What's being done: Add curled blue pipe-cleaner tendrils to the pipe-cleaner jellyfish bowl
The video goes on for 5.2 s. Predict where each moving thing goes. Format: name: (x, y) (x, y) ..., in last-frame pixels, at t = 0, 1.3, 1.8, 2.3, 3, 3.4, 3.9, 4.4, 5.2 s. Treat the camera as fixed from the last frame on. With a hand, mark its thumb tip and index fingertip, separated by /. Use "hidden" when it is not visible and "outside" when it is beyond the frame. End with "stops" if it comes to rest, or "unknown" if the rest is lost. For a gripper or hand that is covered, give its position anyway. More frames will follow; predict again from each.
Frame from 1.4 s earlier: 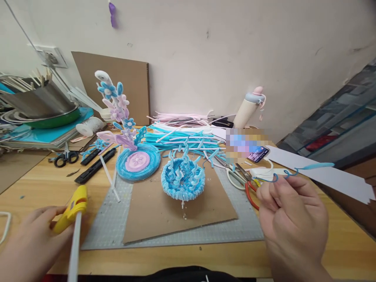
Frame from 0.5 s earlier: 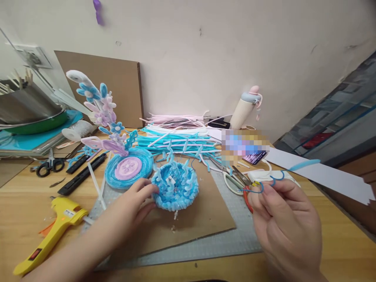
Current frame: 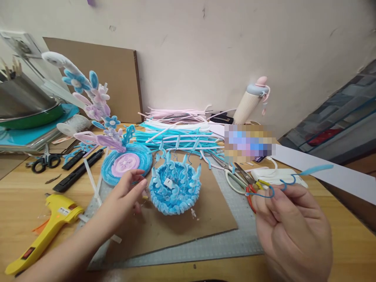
blue pipe-cleaner jellyfish bowl: (175, 188) (176, 193) (176, 196) stops
curled blue pipe-cleaner tendril: (293, 179) (241, 193) (211, 192) (204, 194) (203, 197) (204, 197) (203, 198) (204, 200) (198, 193)
left hand: (150, 179)/(145, 176) (165, 199)/(161, 182) (167, 203)/(160, 186) (169, 209)/(159, 187) stops
right hand: (271, 191)/(280, 192) (207, 197)/(204, 200) (198, 199)/(193, 202) (196, 201)/(193, 202) (196, 201)/(193, 203) (196, 200)/(192, 202) (198, 204)/(194, 210) (199, 206)/(192, 207) (195, 200)/(192, 206)

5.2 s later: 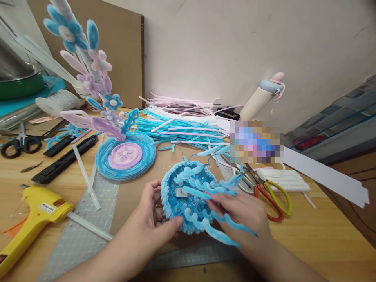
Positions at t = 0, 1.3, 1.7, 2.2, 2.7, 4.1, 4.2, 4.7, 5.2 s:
curled blue pipe-cleaner tendril: (215, 192) (220, 182) (219, 179) (220, 178) (219, 178) (220, 177) (220, 177) (220, 177) (226, 179)
left hand: (187, 212)/(168, 186) (187, 206)/(166, 182) (184, 203)/(165, 182) (170, 191)/(161, 179) (173, 194)/(163, 179) (173, 194)/(161, 179) (172, 194)/(161, 179) (174, 195)/(162, 179) (178, 204)/(166, 182)
right hand: (213, 200)/(208, 207) (210, 194)/(202, 192) (211, 192)/(202, 191) (212, 191)/(201, 189) (210, 190)/(199, 188) (211, 190)/(200, 189) (210, 190)/(200, 189) (211, 190)/(200, 189) (212, 194)/(205, 191)

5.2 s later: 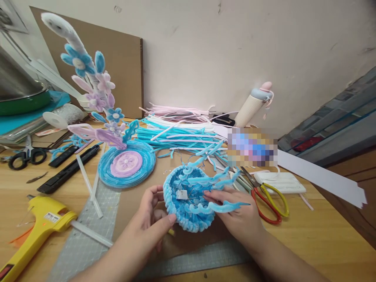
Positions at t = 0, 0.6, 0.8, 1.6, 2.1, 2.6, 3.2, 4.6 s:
left hand: (177, 209)/(166, 188) (172, 199)/(162, 184) stops

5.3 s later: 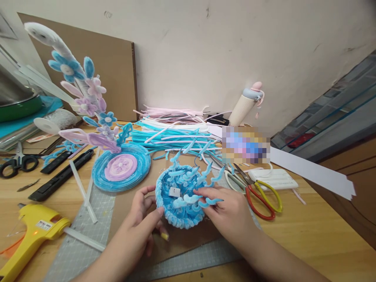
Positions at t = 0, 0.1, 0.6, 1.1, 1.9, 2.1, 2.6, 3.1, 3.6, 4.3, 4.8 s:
right hand: (205, 195)/(193, 195) (204, 196)/(193, 196) (204, 196)/(193, 196) (205, 198)/(193, 196) (205, 196)/(194, 195) (203, 196)/(195, 198) (201, 195)/(196, 201) (209, 197)/(200, 193) (228, 184)/(219, 182) (208, 194)/(202, 184) (207, 200)/(197, 203)

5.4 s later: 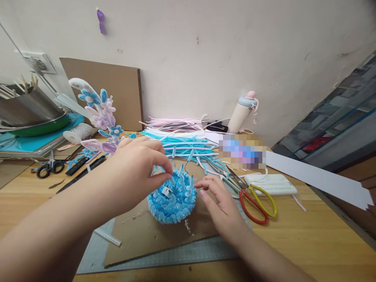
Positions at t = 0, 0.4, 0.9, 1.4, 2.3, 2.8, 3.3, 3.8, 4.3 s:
left hand: (170, 171)/(170, 178) (169, 172)/(170, 178) (170, 173)/(170, 177) (170, 171)/(168, 173) (176, 171)/(172, 175) (178, 169)/(174, 174) (168, 175)/(169, 179) (175, 170)/(176, 177) (176, 172)/(177, 179)
right hand: (202, 191)/(195, 190) (207, 187)/(200, 187) (217, 184)/(213, 188) (216, 183)/(212, 187) (215, 184)/(211, 188) (215, 184)/(211, 188) (215, 184)/(211, 188) (215, 185)/(211, 188) (210, 185)/(202, 185)

